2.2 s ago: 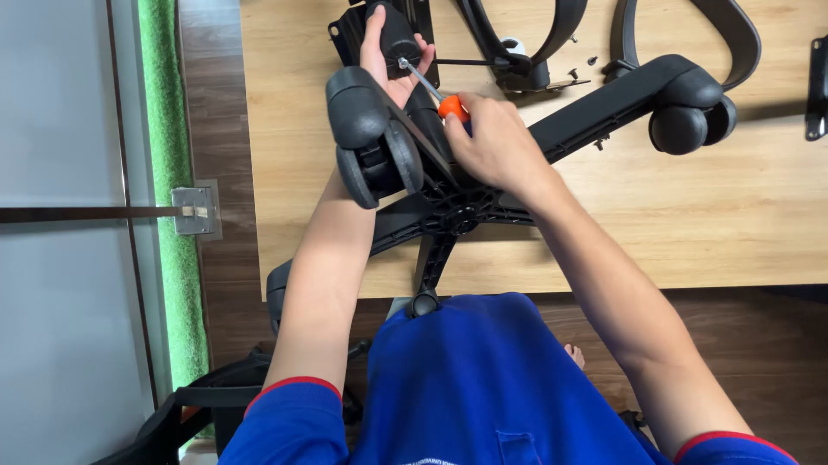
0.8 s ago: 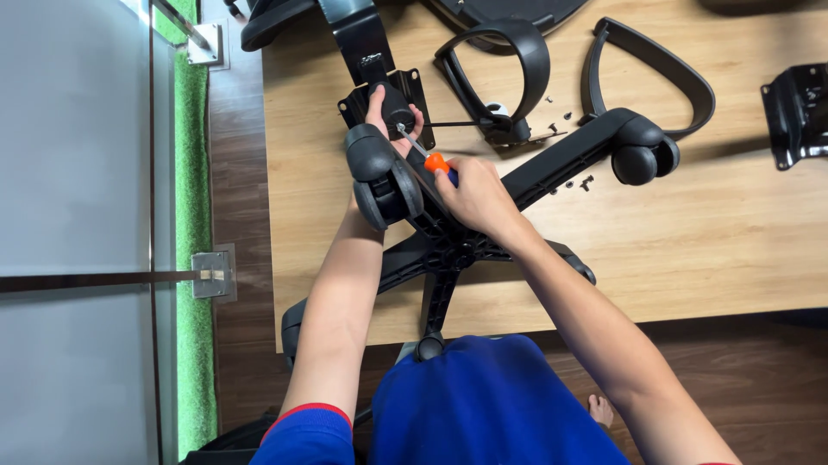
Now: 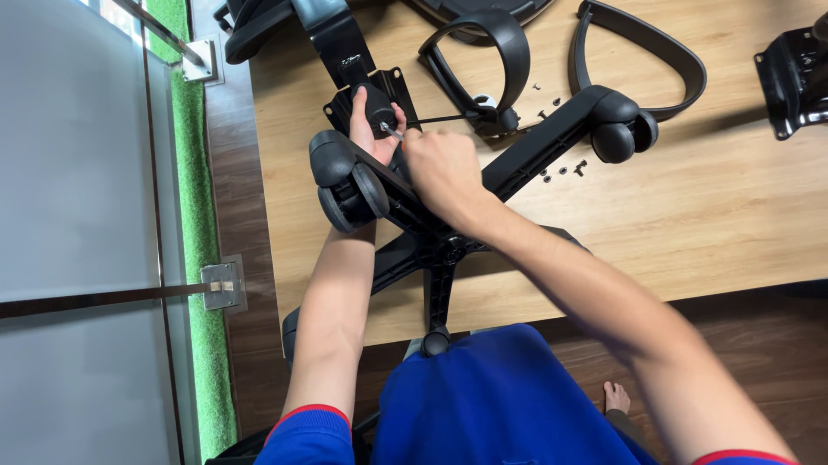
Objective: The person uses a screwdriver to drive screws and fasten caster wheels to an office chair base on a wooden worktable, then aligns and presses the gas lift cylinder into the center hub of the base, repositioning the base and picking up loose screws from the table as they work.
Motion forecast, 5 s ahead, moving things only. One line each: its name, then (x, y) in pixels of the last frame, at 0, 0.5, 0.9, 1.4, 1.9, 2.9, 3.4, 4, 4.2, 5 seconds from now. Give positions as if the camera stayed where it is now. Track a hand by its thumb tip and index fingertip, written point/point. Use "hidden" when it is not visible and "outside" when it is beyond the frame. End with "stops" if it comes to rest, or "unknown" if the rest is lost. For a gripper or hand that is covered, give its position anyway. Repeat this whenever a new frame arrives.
orange and blue screwdriver: (411, 143) (416, 147) (421, 138) (420, 142) (419, 149) (415, 131) (418, 124) (408, 142) (423, 137) (412, 129)
left hand: (362, 86)/(379, 98) (355, 82)/(386, 98) (378, 113)/(379, 114) (380, 120)/(385, 115) (381, 115)/(388, 111) (355, 119)/(391, 103) (355, 117)/(396, 103) (360, 113)/(392, 104) stops
right hand: (422, 160)/(424, 154) (428, 155)/(427, 137) (429, 150)/(436, 131) (425, 152)/(427, 129) (418, 165)/(419, 137) (426, 148)/(443, 131) (432, 141)/(441, 112) (434, 180)/(402, 150) (424, 151)/(440, 127) (421, 153)/(407, 101)

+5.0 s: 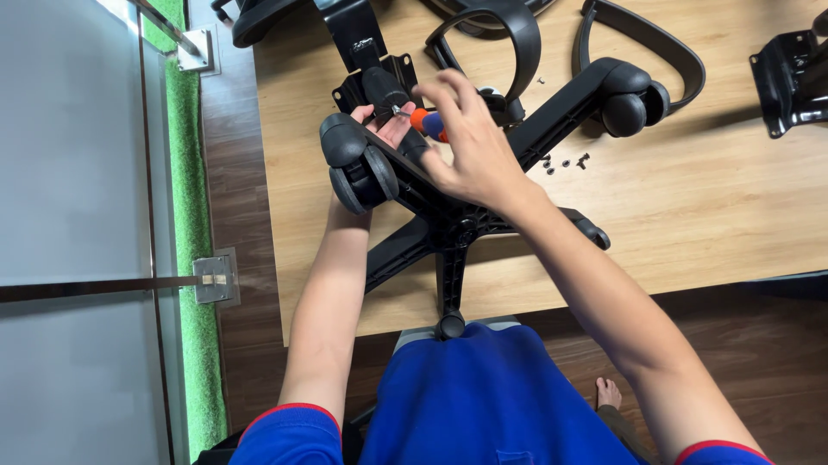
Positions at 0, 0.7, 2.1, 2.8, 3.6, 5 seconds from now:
left hand: (364, 111)/(395, 104) (368, 110)/(396, 105) (365, 111)/(398, 107) (387, 107)/(396, 113) (387, 112)/(401, 107) (385, 100)/(405, 109)
right hand: (428, 145)/(417, 92) (428, 120)/(443, 87) (437, 105)/(450, 90) (444, 134)/(414, 107) (445, 129)/(426, 108) (451, 125)/(443, 112)

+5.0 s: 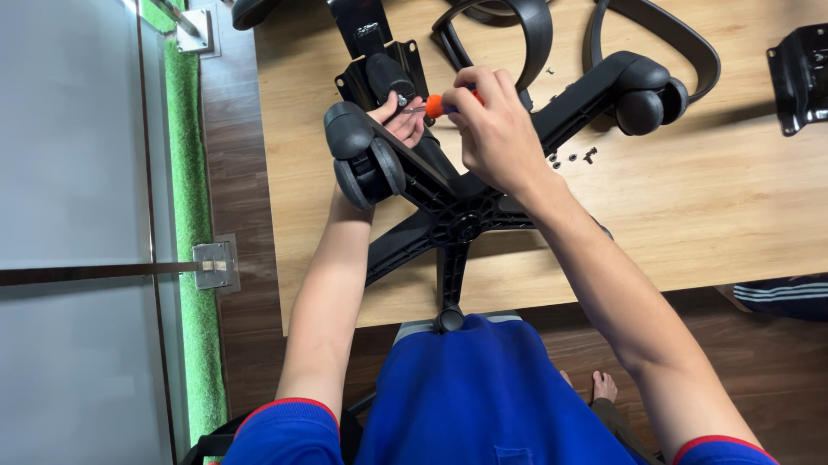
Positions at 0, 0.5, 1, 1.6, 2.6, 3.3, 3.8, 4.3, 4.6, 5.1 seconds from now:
orange and blue screwdriver: (435, 106) (437, 100) (438, 110) (438, 111) (424, 126) (432, 119) (439, 118) (440, 117) (435, 112) (439, 107)
right hand: (456, 117)/(448, 105) (459, 116)/(451, 98) (453, 128)/(449, 114) (446, 125)/(466, 89) (452, 155)/(427, 120) (439, 137)/(429, 128) (443, 128)/(466, 97) (444, 116)/(465, 84) (464, 142)/(442, 111) (461, 138)/(443, 101)

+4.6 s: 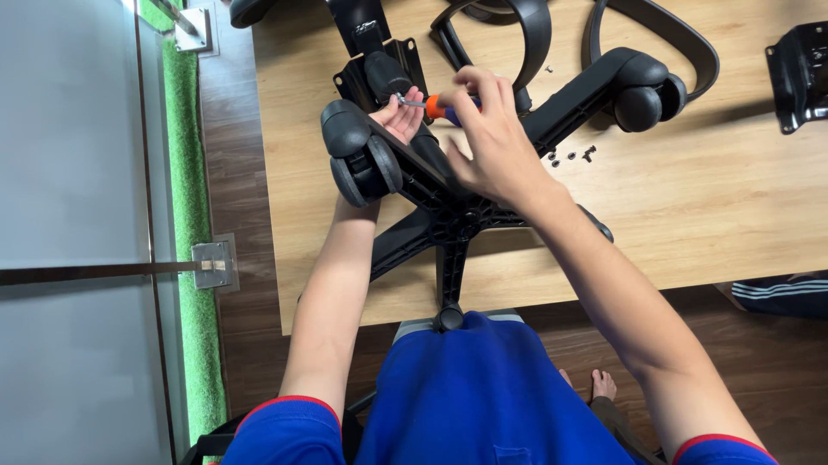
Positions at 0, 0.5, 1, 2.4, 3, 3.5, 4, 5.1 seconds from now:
orange and blue screwdriver: (436, 106) (439, 101) (439, 113) (429, 127) (430, 120) (433, 119) (441, 116) (455, 121)
left hand: (390, 93)/(405, 93) (391, 89)/(403, 90) (397, 96)/(410, 93) (393, 92)/(411, 87) (393, 94)/(412, 89) (393, 91)/(403, 98) (398, 105)/(410, 98) (360, 246)/(361, 247)
right hand: (465, 137)/(443, 105) (462, 133)/(444, 95) (452, 131)/(451, 97) (472, 173)/(436, 132) (446, 146)/(445, 124) (466, 162)/(445, 151) (474, 138)/(453, 126) (446, 131)/(442, 114)

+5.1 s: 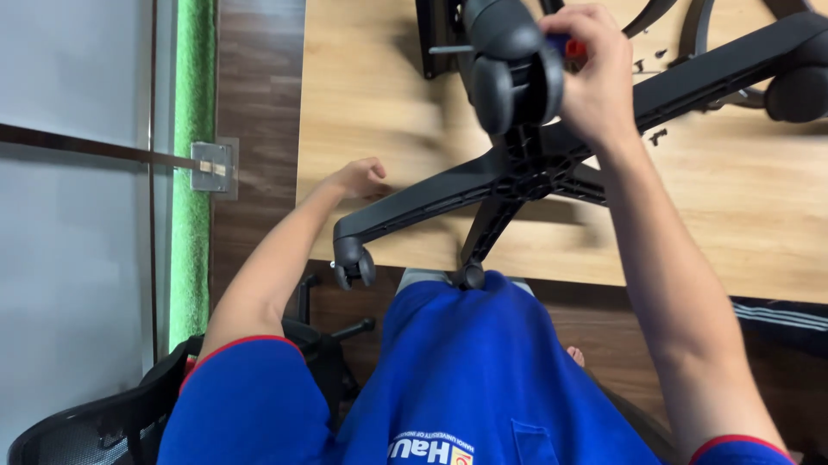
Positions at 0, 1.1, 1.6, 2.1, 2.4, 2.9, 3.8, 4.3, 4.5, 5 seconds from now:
orange and blue screwdriver: (556, 46) (602, 17) outside (561, 9) (555, 16) (571, 16) outside (433, 39) (441, 34) (443, 40)
black five-star chair base with casters and gas lift: (530, 178) (572, 170) (572, 170) (572, 170) (572, 170) (572, 170) (572, 170) (539, 175) (547, 169) (547, 170)
black cylindrical tension knob: hidden outside outside (486, 17) (481, 21) (474, 15) (478, 16) (480, 16) (482, 21) (488, 24)
left hand: (385, 175)/(384, 176) outside outside outside outside outside/(454, 13) outside outside outside outside
right hand: (540, 57)/(544, 33) (607, 16)/outside (603, 15)/outside (582, 26)/(593, 8) (576, 34)/(585, 15) (587, 30)/(597, 20) outside outside/(467, 9) stops

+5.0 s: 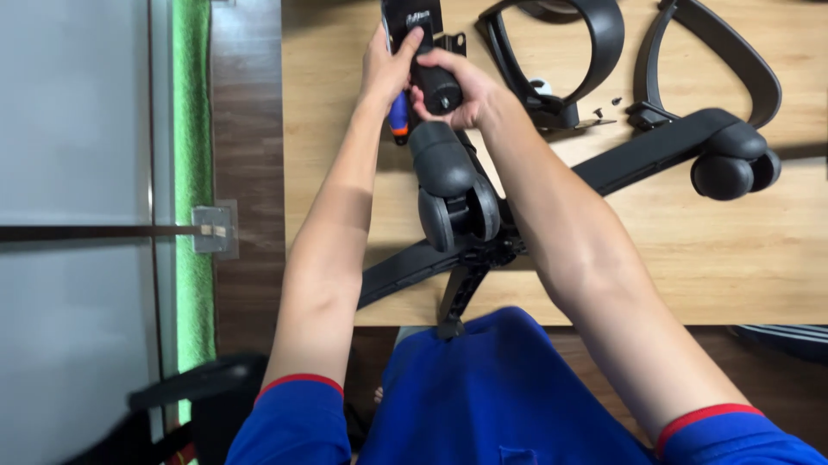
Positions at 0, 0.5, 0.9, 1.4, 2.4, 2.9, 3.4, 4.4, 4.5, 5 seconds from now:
orange and blue screwdriver: (397, 103) (395, 101) (388, 107) (384, 110) (392, 119) (386, 121) (394, 121) stops
black five-star chair base with casters and gas lift: (494, 245) (501, 248) (501, 252) (503, 245) (505, 251) (499, 253) (503, 259) (505, 267) (507, 267) (500, 267)
black cylindrical tension knob: (437, 87) (435, 89) (437, 99) (439, 94) (438, 101) (438, 100) (441, 105) (443, 114) (444, 113) (443, 106)
left hand: (420, 28)/(408, 20) (423, 33)/(409, 25) (424, 38)/(412, 34) (425, 32)/(410, 30) (427, 34)/(406, 43) (428, 44)/(407, 38) (432, 49)/(403, 41) stops
right hand: (421, 58)/(412, 78) (413, 62)/(414, 81) (413, 76)/(416, 91) (421, 68)/(414, 89) (411, 101)/(422, 104) (418, 89)/(417, 99) (416, 85)/(420, 98) (409, 103)/(423, 104) (420, 106)/(443, 105) (412, 61)/(412, 88)

